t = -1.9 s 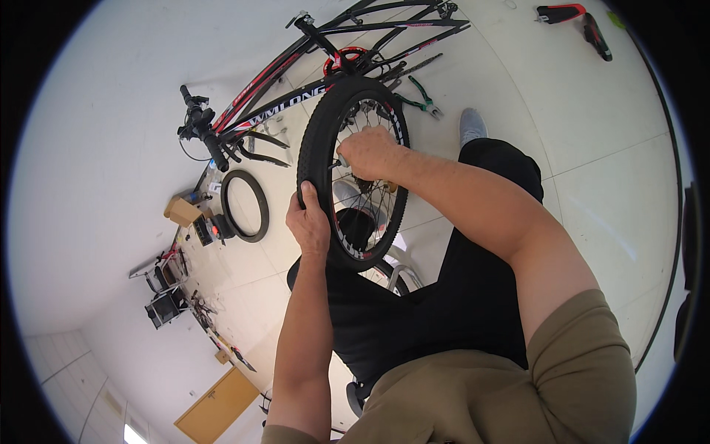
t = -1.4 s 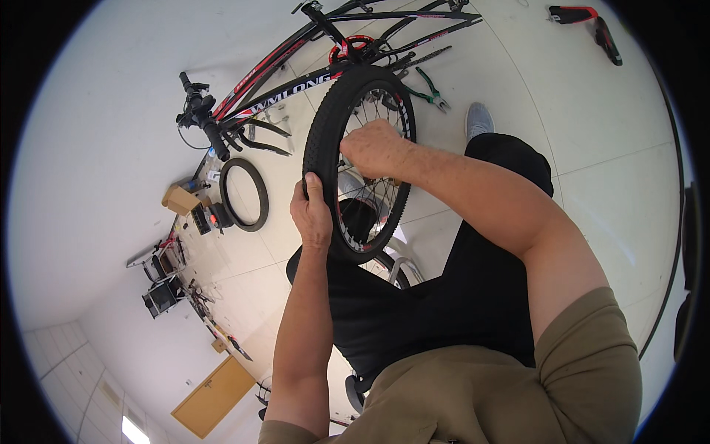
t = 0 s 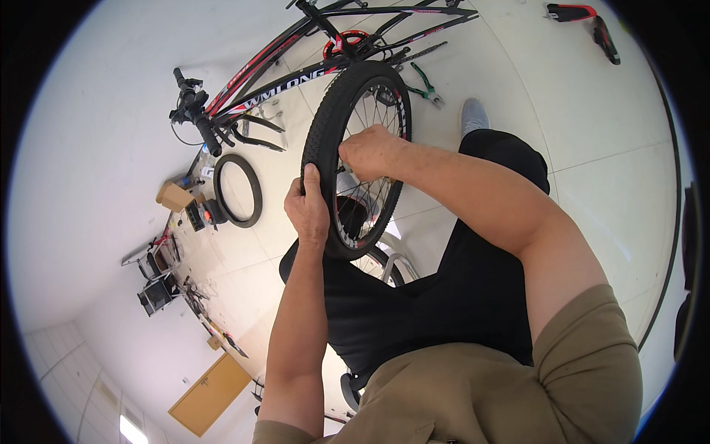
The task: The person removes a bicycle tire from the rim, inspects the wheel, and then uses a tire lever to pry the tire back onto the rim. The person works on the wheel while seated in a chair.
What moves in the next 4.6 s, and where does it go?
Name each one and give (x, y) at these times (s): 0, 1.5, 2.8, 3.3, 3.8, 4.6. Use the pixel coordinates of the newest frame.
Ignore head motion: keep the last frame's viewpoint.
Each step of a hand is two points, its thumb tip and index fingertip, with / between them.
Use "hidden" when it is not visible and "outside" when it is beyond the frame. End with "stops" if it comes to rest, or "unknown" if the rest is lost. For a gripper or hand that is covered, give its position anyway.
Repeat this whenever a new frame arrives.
gray-handled prying tool: (346, 163) (357, 162) (351, 156) (352, 154) (350, 160) (348, 147)
left hand: (308, 164)/(319, 189) (306, 166)/(321, 186) (294, 160)/(313, 181) (293, 151)/(309, 172) (291, 159)/(312, 171) (305, 184)/(298, 181)

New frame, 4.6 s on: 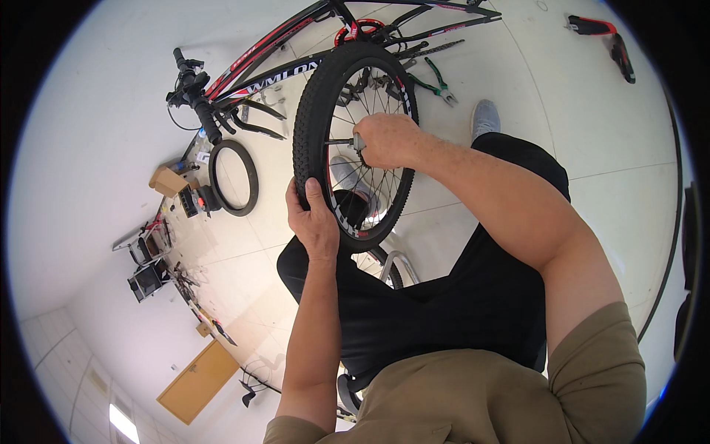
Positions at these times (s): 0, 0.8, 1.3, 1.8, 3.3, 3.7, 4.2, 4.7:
bicycle wheel with black tire: (356, 148) (357, 148) (357, 149) (358, 146) (353, 158) (355, 159) (367, 161) (365, 168)
gray-handled prying tool: (358, 141) (362, 146) (362, 158) (361, 162) (350, 116) (346, 126) (348, 139) (355, 145)
left hand: (311, 179)/(302, 174) (306, 179)/(314, 183) (307, 179)/(312, 179) (307, 181)/(309, 179) (305, 155)/(296, 160) (321, 167)/(294, 160) (345, 178)/(312, 166) (334, 188)/(309, 163)
right hand: (376, 151)/(371, 144) (386, 153)/(376, 147) (383, 163)/(378, 157) (383, 166)/(378, 162) (343, 135)/(341, 139) (325, 139)/(328, 145) (326, 145)/(335, 149) (334, 127)/(338, 135)

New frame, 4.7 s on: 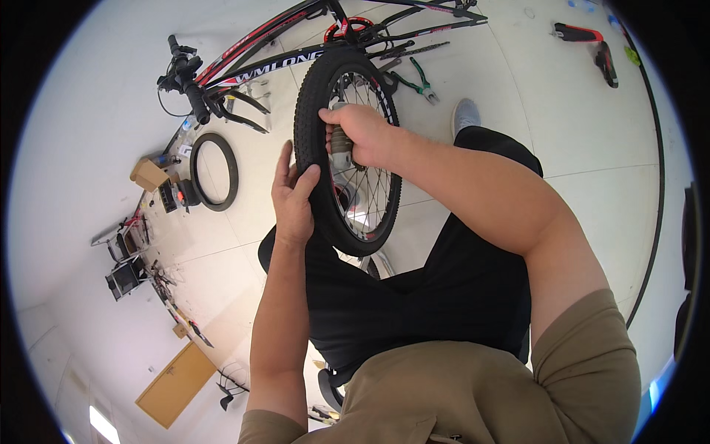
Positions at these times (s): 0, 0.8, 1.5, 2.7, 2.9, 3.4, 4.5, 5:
bicycle wheel with black tire: (348, 153) (344, 158) (342, 149) (339, 147) (340, 146) (339, 149) (329, 137) (333, 144)
gray-handled prying tool: (341, 131) (346, 102) (333, 125) (341, 113) (342, 110) (335, 132) (334, 136) (327, 141)
left hand: (318, 170)/(294, 147) (307, 185)/(283, 171) (283, 142)/(279, 157) (285, 142)/(287, 156) (286, 146)/(287, 158) (284, 153)/(290, 163) (287, 154)/(289, 163) (288, 162)/(289, 171)
right hand: (321, 113)/(325, 121) (349, 117)/(347, 122) (340, 139)/(343, 134) (347, 124)/(347, 117) (350, 119)/(345, 111) (348, 133)/(336, 129) (350, 141)/(345, 137) (343, 145)/(341, 140)

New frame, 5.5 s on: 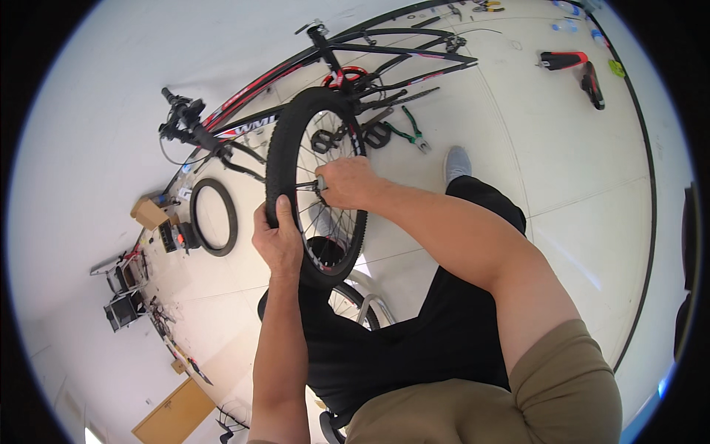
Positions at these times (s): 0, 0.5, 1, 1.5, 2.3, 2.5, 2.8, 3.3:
left hand: (282, 196)/(276, 198) (272, 185)/(266, 199) (264, 187)/(275, 202) (260, 187)/(276, 205) (262, 186)/(273, 201) (263, 186)/(274, 198) (257, 190)/(273, 195) (264, 183)/(271, 199)
right hand: (333, 190)/(329, 182) (328, 188)/(327, 184) (329, 179)/(326, 176) (330, 185)/(328, 181) (328, 185)/(328, 177) (328, 199)/(329, 192) (322, 208)/(323, 199) (328, 183)/(326, 179)

